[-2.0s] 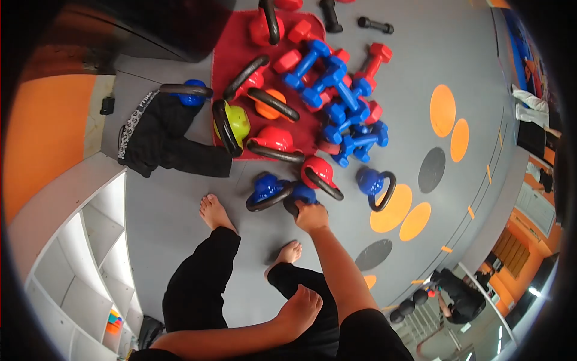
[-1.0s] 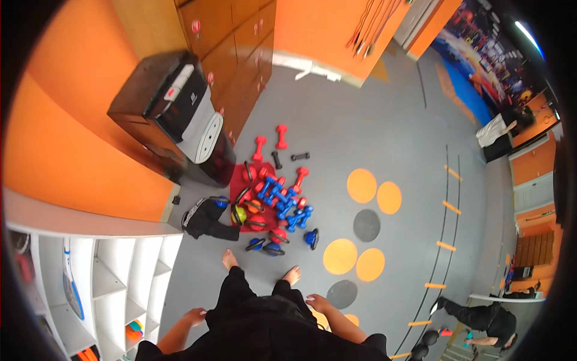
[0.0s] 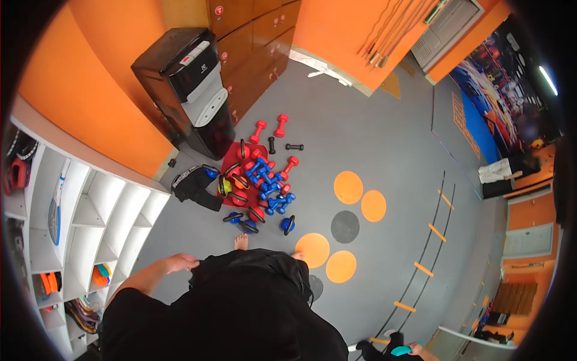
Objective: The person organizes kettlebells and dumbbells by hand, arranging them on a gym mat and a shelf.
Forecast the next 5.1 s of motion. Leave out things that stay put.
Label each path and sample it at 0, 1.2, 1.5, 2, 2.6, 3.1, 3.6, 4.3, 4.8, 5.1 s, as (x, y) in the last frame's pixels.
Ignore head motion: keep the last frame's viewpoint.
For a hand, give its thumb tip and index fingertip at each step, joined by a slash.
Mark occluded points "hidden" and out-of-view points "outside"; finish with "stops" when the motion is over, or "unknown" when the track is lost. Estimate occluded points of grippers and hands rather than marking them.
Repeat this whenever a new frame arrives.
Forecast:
red hex dumbbell: (288, 168) (288, 168) (288, 168) (288, 168) (288, 168) (288, 168) (288, 168) (295, 165) (361, 155) (389, 157)
small black dumbbell: (294, 146) (294, 146) (294, 146) (294, 146) (294, 146) (294, 146) (294, 146) (292, 137) (305, 83) (311, 71)
left hand: (198, 266)/(198, 268) (322, 246)/(318, 249) (343, 236)/(341, 236) (359, 178)/(356, 180) (355, 177)/(353, 183) (357, 153)/(357, 154) (307, 155)/(310, 161) (289, 165)/(290, 165) (356, 152)/(357, 153) (388, 148)/(388, 151)
right hand: (308, 314)/(308, 313) (418, 230)/(417, 231) (410, 221)/(409, 223) (409, 102)/(411, 105) (356, 101)/(353, 103) (319, 83)/(315, 85) (301, 128)/(297, 127) (289, 140)/(288, 140) (304, 90)/(304, 87) (312, 77)/(312, 74)

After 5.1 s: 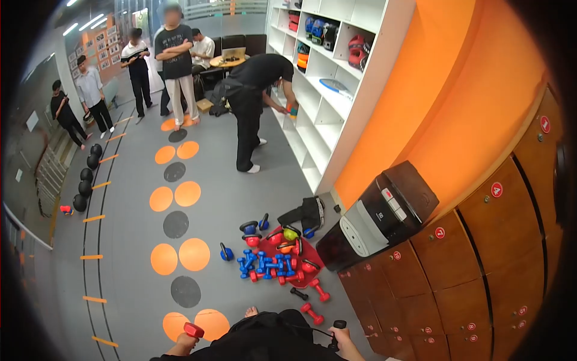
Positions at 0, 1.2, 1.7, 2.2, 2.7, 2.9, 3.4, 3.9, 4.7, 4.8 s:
red hex dumbbell: (191, 335) (156, 271) (121, 234) (122, 189) (149, 140) (168, 122) (216, 114) (217, 116) (242, 123) (244, 123)
small black dumbbell: (337, 334) (239, 260) (181, 216) (201, 135) (216, 103) (226, 100) (281, 114) (325, 123) stops
left hand: (199, 340)/(196, 339) (167, 272)/(162, 271) (126, 231)/(124, 229) (127, 184)/(125, 183) (155, 136)/(154, 135) (173, 119)/(173, 118) (219, 114)/(218, 114) (222, 114)/(221, 115) (246, 121)/(245, 121) (247, 120)/(247, 121)
right hand: (329, 329)/(332, 330) (218, 259)/(226, 259) (163, 209)/(172, 211) (190, 128)/(195, 129) (210, 97)/(214, 97) (220, 93)/(224, 93) (284, 105)/(285, 107) (327, 116)/(325, 119) (336, 120)/(338, 123) (335, 119)/(337, 122)

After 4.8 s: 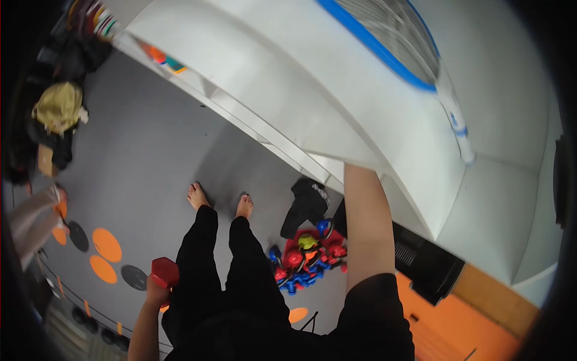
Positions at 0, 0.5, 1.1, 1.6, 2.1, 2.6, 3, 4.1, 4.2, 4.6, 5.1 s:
red hex dumbbell: (165, 275) (176, 265) (246, 140) (248, 81) (243, 74) (249, 101) stops
small black dumbbell: (343, 150) (334, 131) (348, 121) stops
left hand: (171, 281)/(168, 278) (180, 270)/(179, 257) (258, 140)/(255, 139) (263, 83)/(258, 83) (261, 77)/(254, 76) (215, 205)/(225, 189) (230, 309)/(229, 300) (293, 334)/(292, 329) (300, 335)/(299, 330) (330, 355)/(329, 352) (265, 359)/(260, 355)
right hand: (356, 109)/(359, 108) (352, 135)/(356, 129) (246, 272)/(251, 268) (234, 269)/(242, 265) (234, 266)/(242, 263) (252, 277)/(255, 277) (272, 336)/(270, 330) outside outside outside outside

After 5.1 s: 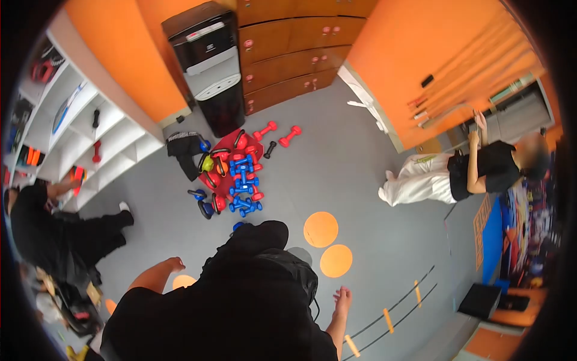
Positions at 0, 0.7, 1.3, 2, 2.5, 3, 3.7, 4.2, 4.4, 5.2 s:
small black dumbbell: (270, 150) (270, 150) (270, 150) (269, 150) (265, 142) (262, 93) (303, 172) (216, 194) (164, 199) (81, 212)
blue 2 kg dumbbell: (243, 178) (243, 178) (243, 178) (239, 178) (252, 172) (259, 150) (317, 284) (249, 317) (257, 333) (99, 303)
left hand: (185, 267)/(181, 266) (241, 193)/(239, 195) (263, 157)/(256, 159) (245, 174)/(240, 173) (254, 166)/(252, 171) (254, 135)/(258, 142) (306, 264)/(311, 273) (239, 306)/(243, 311) (246, 324)/(246, 331) (98, 293)/(98, 300)
right hand: (342, 287)/(341, 287) (368, 178)/(364, 181) (316, 105)/(314, 110) (262, 148)/(271, 155) (261, 144)/(262, 142) (262, 107)/(264, 100) (298, 194)/(302, 183) (210, 217)/(217, 205) (161, 223)/(166, 212) (79, 222)/(81, 218)

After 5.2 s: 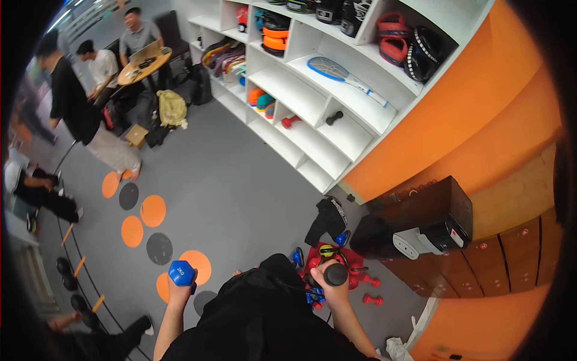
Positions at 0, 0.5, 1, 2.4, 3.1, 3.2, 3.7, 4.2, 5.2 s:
small black dumbbell: (330, 275) (353, 169) (343, 133) (340, 125) stops
blue 2 kg dumbbell: (184, 276) (229, 181) (200, 209) (257, 177) (331, 73) (328, 82) (345, 168) (314, 173) (309, 169)
left hand: (196, 271)/(188, 276) (236, 182)/(230, 186) (206, 211)/(203, 210) (258, 181)/(256, 185) (334, 76)/(328, 75) (328, 86)/(328, 84) (282, 120)/(280, 122) (295, 169)/(292, 169) (282, 181)/(282, 180)
right hand: (313, 270)/(321, 275) (346, 161)/(352, 164) (342, 124)/(342, 129) (337, 136)/(338, 139) (332, 78)/(324, 80) (331, 89)/(326, 91) (342, 169)/(343, 171) (311, 174)/(313, 174) (313, 157)/(314, 158)

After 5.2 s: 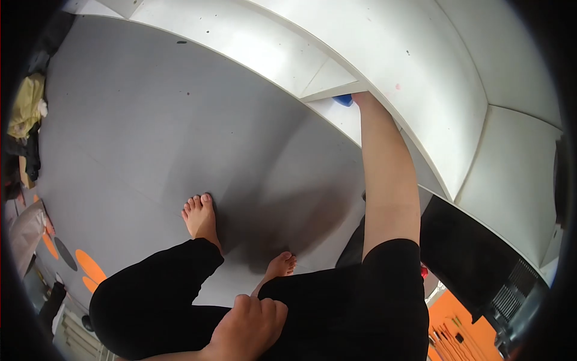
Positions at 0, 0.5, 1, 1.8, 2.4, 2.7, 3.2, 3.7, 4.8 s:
blue 2 kg dumbbell: (343, 99) (341, 95) (356, 97) stops
left hand: (269, 314)/(267, 317) (282, 305)/(280, 303) (292, 297)/(286, 291) (449, 158)/(475, 120) (455, 171)/(475, 128) (455, 171)/(474, 127) (420, 116)/(433, 84) outside (353, 350)/(353, 345)
right hand: (356, 60)/(356, 60) (356, 62)/(360, 62) (347, 101)/(359, 100) (391, 334)/(395, 324) (343, 359)/(344, 355) outside outside (374, 356)/(376, 351) (345, 329)/(344, 327)

